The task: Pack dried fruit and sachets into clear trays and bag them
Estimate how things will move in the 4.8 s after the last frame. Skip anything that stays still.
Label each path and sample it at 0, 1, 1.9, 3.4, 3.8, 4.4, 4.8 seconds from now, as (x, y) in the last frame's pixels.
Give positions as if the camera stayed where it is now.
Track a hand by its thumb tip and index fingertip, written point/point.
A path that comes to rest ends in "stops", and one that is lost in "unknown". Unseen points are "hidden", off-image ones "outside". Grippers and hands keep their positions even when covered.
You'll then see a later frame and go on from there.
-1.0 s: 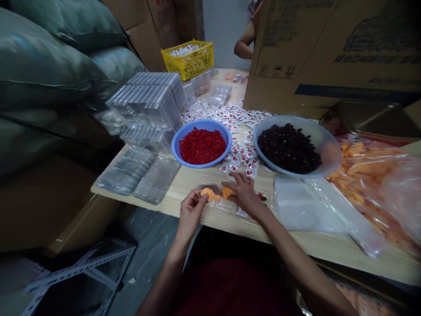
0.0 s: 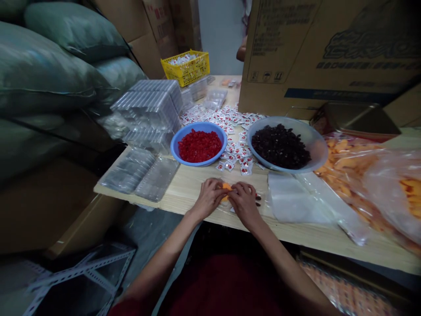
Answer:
clear plastic tray: (236, 198) (236, 198) (236, 198) (237, 194) (234, 197) (243, 208) (248, 212)
orange dried fruit slice: (220, 196) (220, 196) (220, 196) (220, 196) (220, 196) (225, 208) (233, 210)
orange dried fruit slice: (226, 187) (221, 185) (221, 185) (221, 185) (221, 185) (228, 197) (238, 199)
clear plastic lid: hidden (159, 175) (157, 176) (237, 192) (234, 196) (244, 208) (248, 211)
left hand: (226, 196)/(230, 193) (172, 178)/(169, 177) (171, 190)/(165, 183) (212, 188)/(214, 180) (217, 192)/(215, 182) (223, 206)/(223, 193) (233, 214)/(232, 207)
right hand: (229, 196)/(227, 195) (258, 213)/(253, 206) (234, 222)/(229, 217) (256, 198)/(260, 187) (257, 202)/(260, 190) (263, 213)/(268, 194) (276, 213)/(277, 194)

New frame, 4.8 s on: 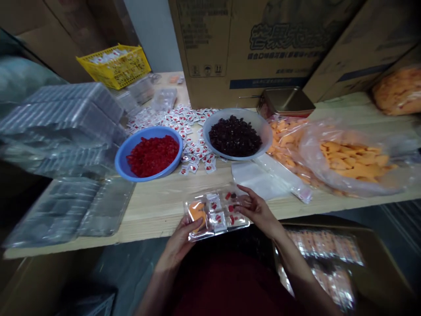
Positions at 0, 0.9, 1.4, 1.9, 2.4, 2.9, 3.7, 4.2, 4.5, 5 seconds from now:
clear plastic tray: (216, 212) (196, 198) (208, 189) (197, 191) (220, 189) (229, 204) (239, 201) (257, 179) (256, 183) (253, 187)
orange dried fruit slice: (197, 219) (186, 213) (198, 204) (188, 209) (209, 204) (216, 214) (228, 212) hidden hidden hidden
orange dried fruit slice: (196, 208) (177, 204) (192, 194) (179, 200) (200, 195) (213, 204) (224, 204) (248, 183) (246, 185) (243, 182)
clear plastic lid: (216, 212) (197, 197) (208, 188) (198, 190) (220, 188) (229, 203) (239, 200) (256, 178) (255, 183) (251, 186)
large bag of orange fruit slices: (289, 145) (289, 145) (289, 145) (289, 145) (289, 145) (289, 145) (289, 145) (289, 145) (289, 145) (293, 137)
left hand: (202, 221)/(200, 213) (188, 212)/(185, 203) (200, 202)/(197, 191) (190, 206)/(188, 195) (210, 201)/(207, 191) (222, 214)/(218, 206) (233, 209)/(231, 206) (256, 188)/(248, 184) (252, 191)/(244, 186) (240, 185)/(240, 182)
right hand: (239, 206)/(239, 186) (248, 191)/(249, 194) (250, 190)/(252, 192) (247, 192)/(245, 193) (248, 190)/(251, 192) (254, 193)/(252, 191) (259, 198)/(257, 198) (262, 190)/(259, 191) (255, 198)/(250, 201) (275, 159)/(269, 156)

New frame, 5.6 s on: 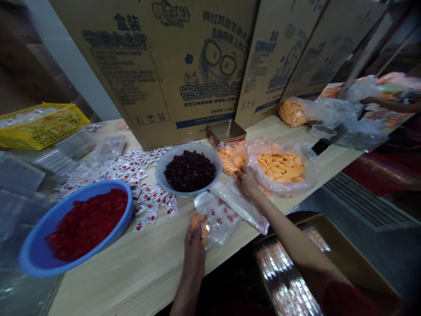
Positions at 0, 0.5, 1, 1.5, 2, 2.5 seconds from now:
clear plastic tray: (214, 219) (212, 221) (212, 221) (209, 227) (209, 224) (209, 222)
orange dried fruit slice: (198, 221) (197, 223) (196, 224) (193, 236) (193, 232) (194, 230)
clear plastic lid: (214, 219) (212, 220) (212, 220) (208, 226) (209, 223) (209, 221)
long pack of plastic bags: (240, 206) (240, 206) (240, 206) (240, 206) (233, 197) (241, 196)
large bag of orange fruit slices: (235, 161) (244, 157) (244, 160) (244, 163) stops
left hand: (201, 222)/(204, 217) (199, 223)/(203, 218) (199, 224)/(203, 218) (185, 235)/(198, 223) (195, 231)/(196, 224) (185, 229)/(196, 222)
right hand: (239, 177)/(236, 175) (248, 168)/(247, 167) unknown

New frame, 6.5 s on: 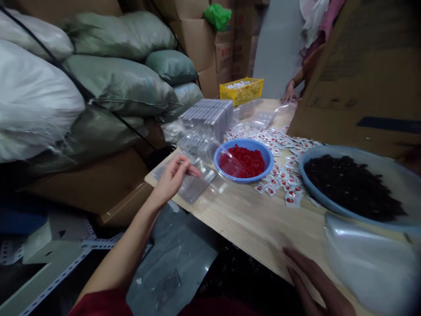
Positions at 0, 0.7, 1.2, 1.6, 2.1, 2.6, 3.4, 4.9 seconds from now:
clear plastic tray: (214, 165) (278, 227) (279, 222) stops
dark dried fruit piece: hidden hidden hidden hidden hidden (365, 178) (302, 222) (302, 222)
left hand: (191, 164)/(191, 167) (253, 169)/(255, 169) (255, 167)/(250, 168) (256, 163)/(249, 165) (308, 223)/(309, 224) (259, 164)/(257, 160) (244, 169)/(244, 170) (250, 172)/(251, 171)
right hand: (290, 279)/(286, 250) (274, 243)/(262, 227) (359, 239)/(348, 224) (359, 192)/(352, 188) (354, 184)/(355, 185) (361, 181)/(365, 180) (345, 192)/(336, 189) (340, 243)/(329, 234)

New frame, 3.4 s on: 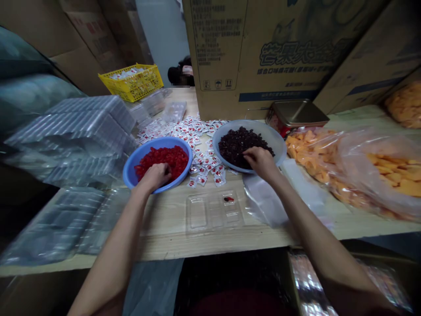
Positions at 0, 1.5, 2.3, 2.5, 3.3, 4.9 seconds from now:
left hand: (169, 175)/(170, 175) (176, 175)/(177, 174) (237, 226)/(238, 225) (231, 226)/(234, 223) (195, 185)/(198, 180) unknown
right hand: (245, 160)/(240, 160) (250, 204)/(242, 202) (244, 202)/(239, 203) (233, 193)/(229, 194) (217, 206)/(211, 207) (395, 174)/(388, 168)

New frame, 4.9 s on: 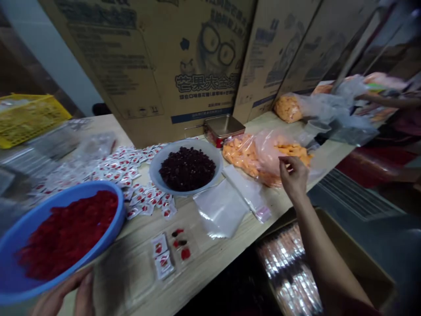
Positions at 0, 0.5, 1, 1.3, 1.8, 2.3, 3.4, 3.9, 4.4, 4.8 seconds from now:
orange dried fruit slice: hidden hidden hidden (141, 285) (135, 270) (140, 291) stops
orange dried fruit slice: hidden hidden hidden hidden hidden hidden (301, 159) (307, 161) (289, 161) (129, 262)

